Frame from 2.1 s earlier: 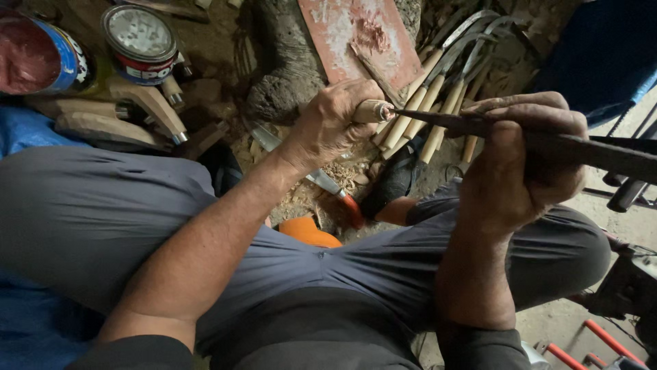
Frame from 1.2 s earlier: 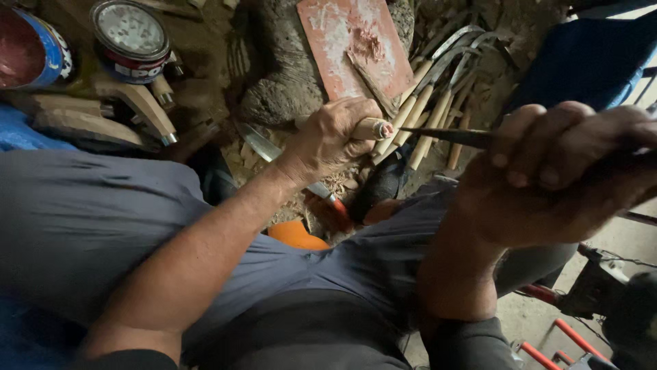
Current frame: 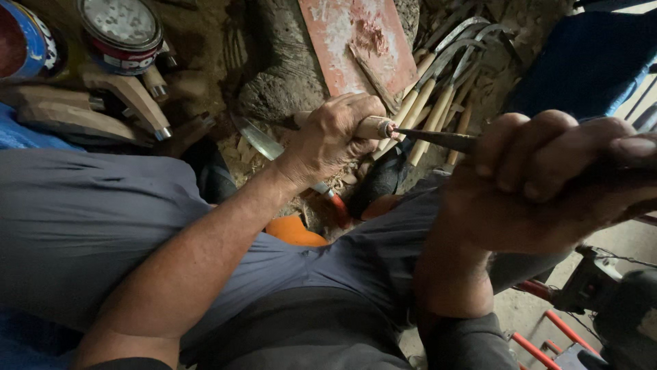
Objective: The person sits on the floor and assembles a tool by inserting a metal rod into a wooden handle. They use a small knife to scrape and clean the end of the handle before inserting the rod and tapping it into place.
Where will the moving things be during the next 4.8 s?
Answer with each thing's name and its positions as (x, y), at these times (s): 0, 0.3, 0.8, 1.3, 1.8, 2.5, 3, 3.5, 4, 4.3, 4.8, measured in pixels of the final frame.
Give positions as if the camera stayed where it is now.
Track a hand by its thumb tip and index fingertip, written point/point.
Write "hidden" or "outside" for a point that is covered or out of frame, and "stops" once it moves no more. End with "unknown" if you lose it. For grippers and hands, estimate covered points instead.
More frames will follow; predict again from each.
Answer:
wooden handle with metal ferrule: (357, 126) (354, 127) (347, 125) (344, 115) (338, 103) (338, 88) (364, 147) (360, 162) (364, 139) (362, 143) (360, 161)
dark curved metal blade with pointed tang: (575, 161) (569, 160) (551, 145) (553, 100) (571, 104) outside (576, 10) (543, 48) (536, 44) (529, 49) (548, 54)
left hand: (364, 130)/(376, 138) (379, 144)/(376, 131) (386, 136)/(376, 112) (379, 122)/(371, 98) (361, 116)/(365, 106) (370, 98)/(364, 64) (394, 151)/(401, 118) (387, 158)/(397, 125) (386, 154)/(396, 111) (386, 153)/(391, 112) (390, 153)/(402, 135)
right hand: (644, 192)/(617, 152) (620, 191)/(586, 149) (585, 145)/(528, 118) (546, 91)/(483, 86) (630, 94)/(504, 101) outside/(501, 1) (583, 21)/outside (596, 17)/outside (582, 14)/(536, 42) (578, 24)/(547, 26) (625, 44)/(568, 33)

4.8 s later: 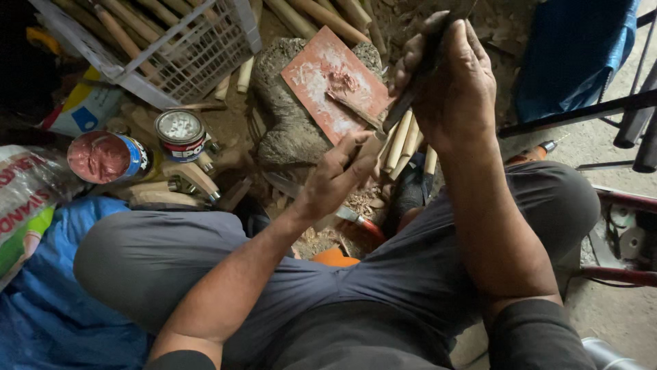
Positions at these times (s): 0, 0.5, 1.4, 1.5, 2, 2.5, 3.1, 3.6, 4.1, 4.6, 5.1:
wooden handle with metal ferrule: (354, 173) (362, 182) (373, 178) (374, 176) (376, 175) (376, 176) (369, 169) (368, 172) (358, 159) (352, 155) (346, 156)
dark curved metal blade with pointed tang: (429, 53) (456, 54) (493, 61) (497, 58) (524, 60) (566, 83) (581, 112) (562, 111) (520, 106) (521, 107) (525, 114)
left hand: (372, 159)/(382, 145) (375, 161)/(392, 150) (399, 175)/(391, 162) (399, 174)/(389, 159) (399, 176)/(391, 167) (394, 177)/(394, 161) (391, 176)/(392, 163) (388, 176)/(382, 172) (377, 157)/(370, 159) (368, 161)/(364, 153) (371, 163)/(361, 154)
right hand: (469, 29)/(434, 37) (495, 26)/(463, 42) (537, 43)/(485, 67) (549, 41)/(491, 63) (589, 39)/(516, 59) (656, 58)/(593, 58) outside/(636, 122) outside/(617, 116) (587, 95)/(539, 95) (612, 103)/(552, 91) (633, 109)/(573, 126)

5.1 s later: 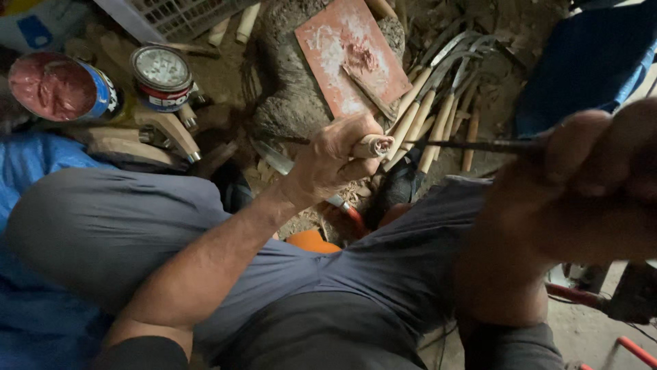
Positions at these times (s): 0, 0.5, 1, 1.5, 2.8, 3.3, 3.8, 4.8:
wooden handle with metal ferrule: (361, 148) (363, 150) (364, 151) (364, 155) (367, 157) (388, 183) (378, 193) (366, 153)
dark curved metal blade with pointed tang: (580, 152) (577, 141) (576, 145) (560, 157) (569, 149) (567, 85) (540, 71) (498, 37)
left hand: (389, 162)/(377, 149) (390, 164)/(381, 153) (387, 168)/(383, 158) (389, 170)/(375, 160) (391, 164)/(373, 170) (414, 195)/(397, 187) (413, 191)/(400, 189) (380, 162)/(382, 152)
right hand: outside/(633, 179) outside/(617, 159) outside/(618, 158) (655, 196)/(595, 179) outside/(620, 130) outside/(640, 38) (616, 43)/(556, 63) (539, 13)/(520, 5)

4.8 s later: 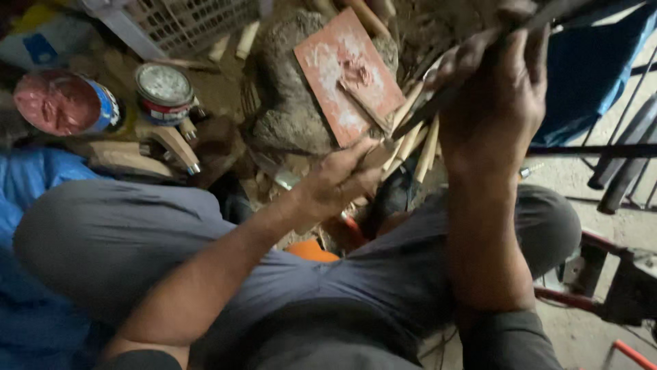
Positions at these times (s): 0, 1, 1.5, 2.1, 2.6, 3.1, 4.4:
wooden handle with metal ferrule: (364, 164) (364, 158) (354, 144) (337, 112) (337, 104) hidden (355, 130)
dark curved metal blade with pointed tang: (488, 57) (465, 67) (467, 76) (442, 47) (477, 57) hidden (508, 39)
left hand: (379, 173)/(380, 164) (379, 162)/(383, 145) (373, 152)/(374, 123) (396, 103)/(390, 40) (348, 113)/(348, 83) unknown
right hand: (524, 36)/(507, 28) (518, 42)/(488, 46) (503, 43)/(482, 63) (496, 64)/(488, 66) (425, 90)/(425, 95) outside/(644, 79) (572, 19)/(540, 45)

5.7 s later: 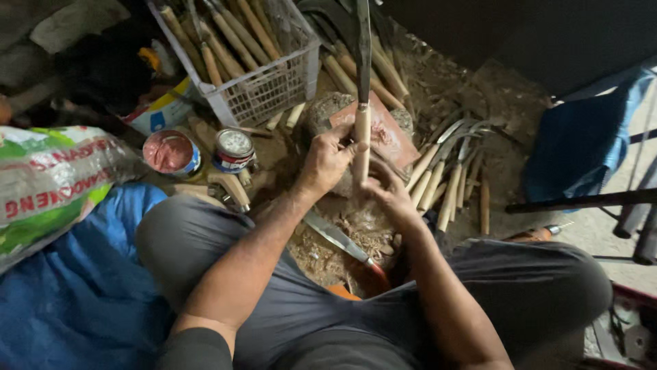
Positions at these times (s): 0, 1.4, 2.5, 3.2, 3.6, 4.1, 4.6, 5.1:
wooden handle with metal ferrule: (361, 147) (370, 164) (364, 159) (354, 152) stops
dark curved metal blade with pointed tang: (364, 41) (477, 99) (424, 96) (388, 90) (398, 102) (405, 107) (408, 110) (400, 110)
flat wooden applicator stick: (388, 162) (388, 162) (388, 162) (398, 149) (414, 143) (407, 151) stops
left hand: (366, 144)/(365, 128) (373, 168)/(382, 143) (378, 170)/(377, 153) (378, 156)/(365, 161) (378, 161)/(366, 164) (380, 161)/(372, 166) (381, 157)/(371, 162) (375, 150)/(365, 158)
right hand: (364, 181)/(365, 159) (479, 105)/(472, 121) (434, 112)/(427, 113) (404, 167)/(402, 157) (426, 161)/(427, 145) (417, 166)/(418, 152) (416, 165)/(417, 149) (412, 170)/(413, 153)

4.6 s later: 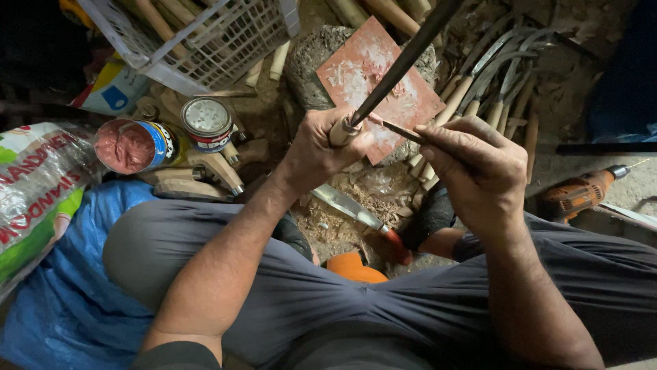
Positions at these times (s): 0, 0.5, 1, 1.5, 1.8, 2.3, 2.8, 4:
wooden handle with metal ferrule: (340, 136) (338, 130) (329, 113) (327, 124) (333, 127) (336, 128) (324, 127) (322, 133)
dark curved metal blade with pointed tang: (409, 57) (398, 56) (354, 44) (334, 41) (355, 49) (406, 24) (382, 15) (374, 34)
flat wooden applicator stick: (406, 133) (399, 135) (334, 193) (400, 132) (395, 127) (394, 129) (366, 166) (419, 111)
left hand: (371, 137)/(357, 144) (364, 124)/(351, 135) (356, 113)/(344, 124) (353, 126)/(341, 137) (360, 130)/(352, 138) (363, 132)/(357, 134) (351, 123)/(339, 131) (346, 134)/(337, 127)
right hand: (421, 149)/(422, 127) (415, 156)/(415, 136) (376, 203)/(364, 187) (421, 157)/(423, 133) (421, 153)/(420, 131) (421, 159)/(417, 132) (409, 181)/(400, 163) (442, 141)/(446, 117)

